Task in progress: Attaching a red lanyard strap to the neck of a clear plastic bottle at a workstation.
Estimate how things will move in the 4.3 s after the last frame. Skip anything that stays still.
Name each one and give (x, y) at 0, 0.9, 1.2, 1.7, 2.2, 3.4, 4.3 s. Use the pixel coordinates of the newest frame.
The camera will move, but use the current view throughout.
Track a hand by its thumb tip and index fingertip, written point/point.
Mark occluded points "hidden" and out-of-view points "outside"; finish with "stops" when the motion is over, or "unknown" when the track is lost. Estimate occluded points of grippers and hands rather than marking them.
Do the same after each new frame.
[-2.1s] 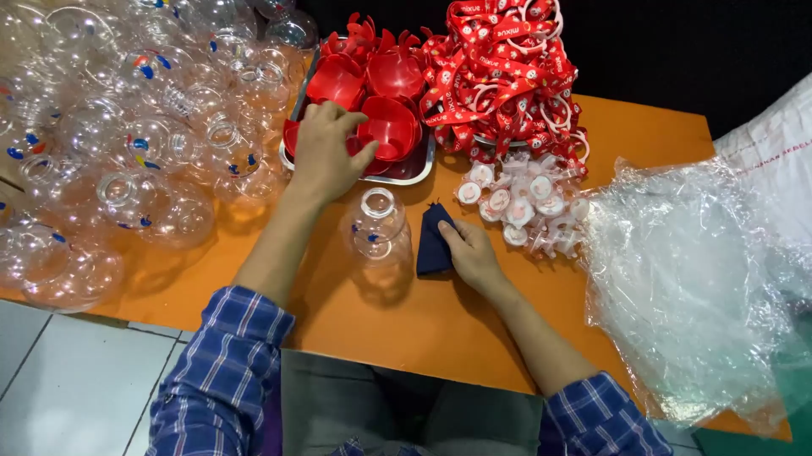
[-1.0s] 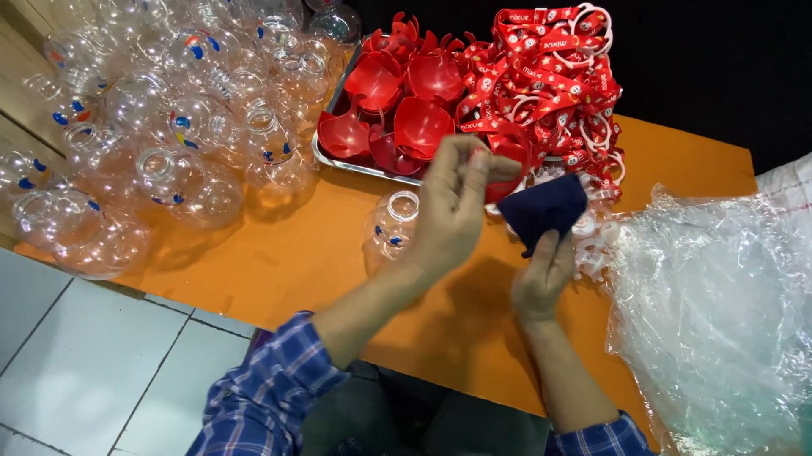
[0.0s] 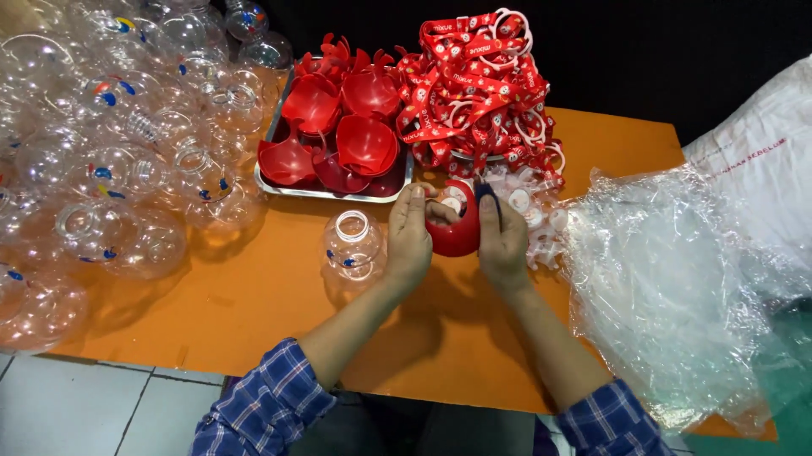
red plastic cape-shaped shell: (454, 228) (440, 215) (445, 226) (456, 225) (434, 233) stops
navy blue cloth: (486, 200) (447, 206) (463, 201) (487, 208) (446, 241) (438, 259) (440, 259)
left hand: (415, 189)/(432, 193) (421, 211)/(448, 211) (430, 217)/(454, 213) (428, 216)/(451, 217) (412, 209)/(437, 208) (421, 203)/(447, 225) (417, 207)/(441, 225)
right hand: (487, 200)/(464, 225) (434, 238)/(430, 198) (467, 222)/(468, 177) (493, 209)/(471, 216) (448, 222)/(439, 252) (424, 246)/(425, 240) (424, 250)/(424, 235)

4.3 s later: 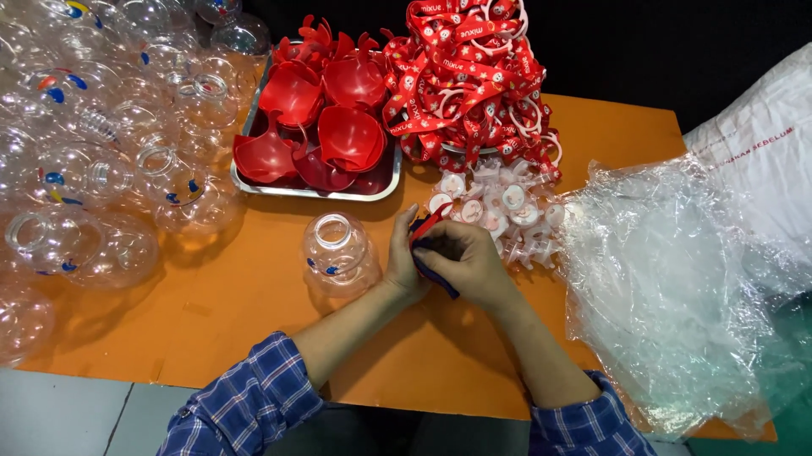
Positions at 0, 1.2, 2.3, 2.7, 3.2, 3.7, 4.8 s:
red plastic cape-shaped shell: (426, 233) (430, 252) (429, 239) (435, 253) (431, 247) stops
navy blue cloth: (434, 263) (440, 238) (433, 256) (475, 214) (444, 249) (433, 251) (440, 244)
left hand: (409, 206)/(435, 225) (412, 202)/(444, 215) (421, 198)/(444, 230) (421, 199)/(454, 224) (414, 199)/(437, 232) (424, 195)/(447, 231) (426, 202)/(451, 231)
right hand: (417, 255)/(416, 238) (426, 246)/(422, 234) (418, 255)/(422, 246) (449, 227)/(444, 220) (442, 264)/(430, 250) (433, 248)/(442, 234) (443, 238)/(450, 227)

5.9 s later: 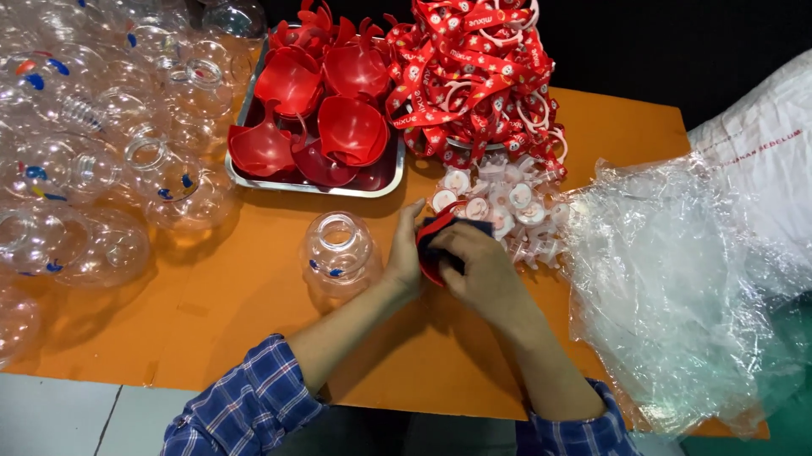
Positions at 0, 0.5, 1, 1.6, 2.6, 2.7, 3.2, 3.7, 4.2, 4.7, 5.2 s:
red plastic cape-shaped shell: (431, 246) (429, 247) (431, 253) (435, 247) (435, 236) (431, 227) (468, 220) (446, 219) (462, 215) (469, 224) (461, 221)
navy blue cloth: (453, 241) (437, 252) (461, 227) (441, 261) (439, 266) (435, 268) (508, 205) (451, 215) (466, 210) (502, 189) (467, 204)
left hand: (420, 202)/(443, 224) (420, 203)/(444, 227) (417, 204)/(442, 219) (427, 212)/(448, 231) (427, 196)/(458, 227) (416, 203)/(452, 231) (436, 207)/(450, 212) (441, 214)/(458, 220) (455, 242)/(478, 217) (454, 231)/(478, 216) (455, 240)/(472, 249)
right hand: (440, 265)/(429, 247) (431, 267)/(423, 255) (442, 251)/(437, 234) (435, 273)/(431, 256) (431, 287)/(431, 267) (420, 299)/(420, 264) (503, 201)/(491, 203) (441, 246)/(437, 205) (468, 251)/(452, 201) (510, 226)/(509, 173) (474, 247)/(462, 196)

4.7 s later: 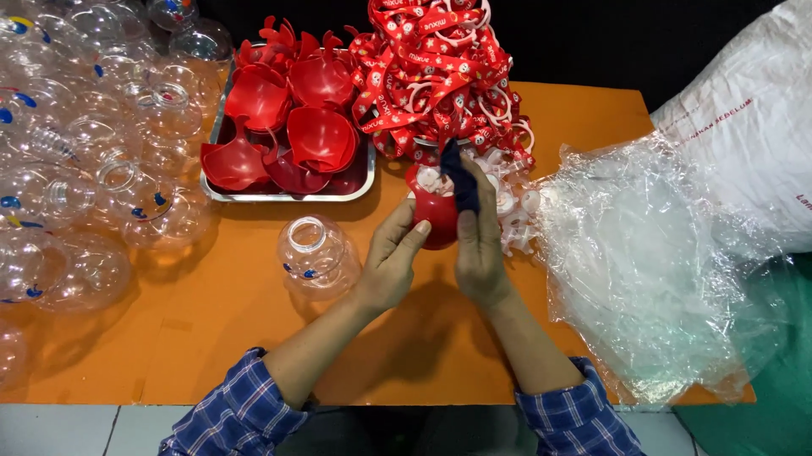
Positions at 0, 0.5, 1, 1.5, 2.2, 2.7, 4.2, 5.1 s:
red plastic cape-shaped shell: (435, 215) (427, 212) (428, 215) (427, 214) (415, 207) (412, 223) (420, 236) (412, 214)
navy blue cloth: (459, 177) (427, 195) (431, 190) (452, 185) (416, 202) (434, 195) (429, 194) (410, 199)
left hand: (421, 223)/(443, 207) (423, 231)/(440, 239) (420, 226)/(434, 234) (412, 207)/(423, 208) (401, 210)/(410, 206) (389, 205)/(403, 218) (412, 214)/(412, 239) (398, 199)/(406, 194)
right hand: (470, 212)/(465, 162) (437, 234)/(423, 188) (435, 226)/(430, 181) (453, 218)/(459, 175) (406, 238)/(403, 196) (446, 213)/(437, 179) (433, 212)/(433, 183) (396, 230)/(407, 185)

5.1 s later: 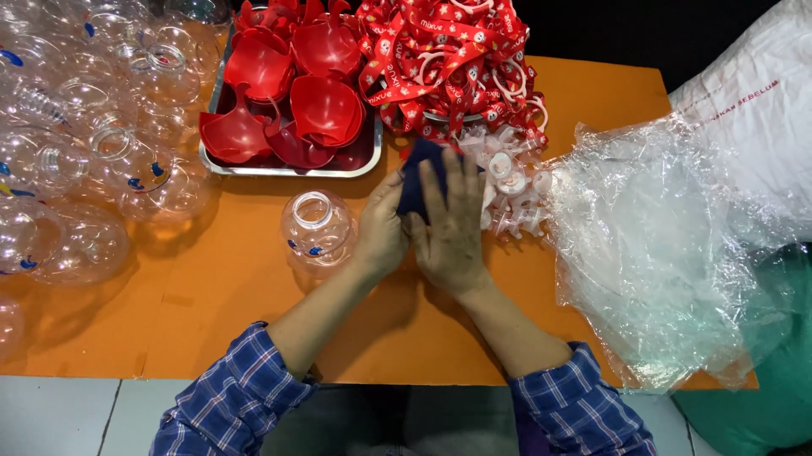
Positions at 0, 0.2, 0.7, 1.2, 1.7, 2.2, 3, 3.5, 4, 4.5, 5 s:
red plastic cape-shaped shell: (425, 193) (433, 190) (432, 183) (413, 204) (421, 220) (422, 224) (414, 218) (421, 226) (424, 210) (419, 230) (423, 224)
navy blue cloth: (425, 177) (467, 172) (457, 201) (422, 217) (429, 217) (437, 187) (425, 212) (429, 196) (417, 229) (429, 209) (431, 190)
left hand: (411, 176)/(419, 171) (408, 176)/(423, 180) (401, 170)/(422, 158) (398, 166)/(434, 170) (415, 179)/(443, 194) (406, 180)/(440, 192) (396, 172)/(442, 188) (399, 175)/(452, 187) (397, 183)/(439, 198) (400, 177)/(452, 192) (396, 176)/(448, 189)
right hand: (408, 210)/(423, 162) (461, 194)/(484, 149) (455, 195)/(435, 214) (426, 228)/(417, 203) (426, 210)/(431, 199) (451, 192)/(449, 184) (418, 211)/(424, 197) (441, 208)/(433, 195) (412, 241)/(407, 236) (424, 206)/(431, 198) (446, 196)/(443, 185)

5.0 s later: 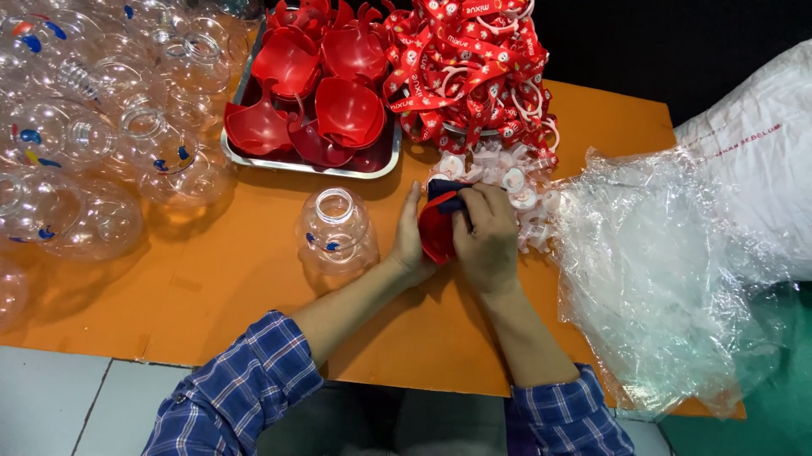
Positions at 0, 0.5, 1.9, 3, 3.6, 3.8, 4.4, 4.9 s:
red plastic cape-shaped shell: (436, 231) (435, 221) (440, 229) (465, 199) (451, 211) (443, 203) (478, 209) (455, 205)
navy blue cloth: (448, 198) (440, 220) (456, 201) (508, 193) (462, 190) (454, 185) (478, 203) (479, 185)
left hand: (414, 181)/(463, 199) (415, 185)/(459, 198) (421, 183)/(466, 203) (450, 188)/(463, 179) (449, 192)/(469, 197) (434, 198)/(449, 210) (459, 241)/(472, 245) (435, 200)/(453, 214)
right hand: (462, 205)/(460, 194) (446, 243)/(429, 230) (458, 210)/(459, 198) (499, 196)/(496, 181) (452, 228)/(486, 173) (464, 214)/(461, 163) (492, 201)/(481, 209) (486, 207)/(488, 164)

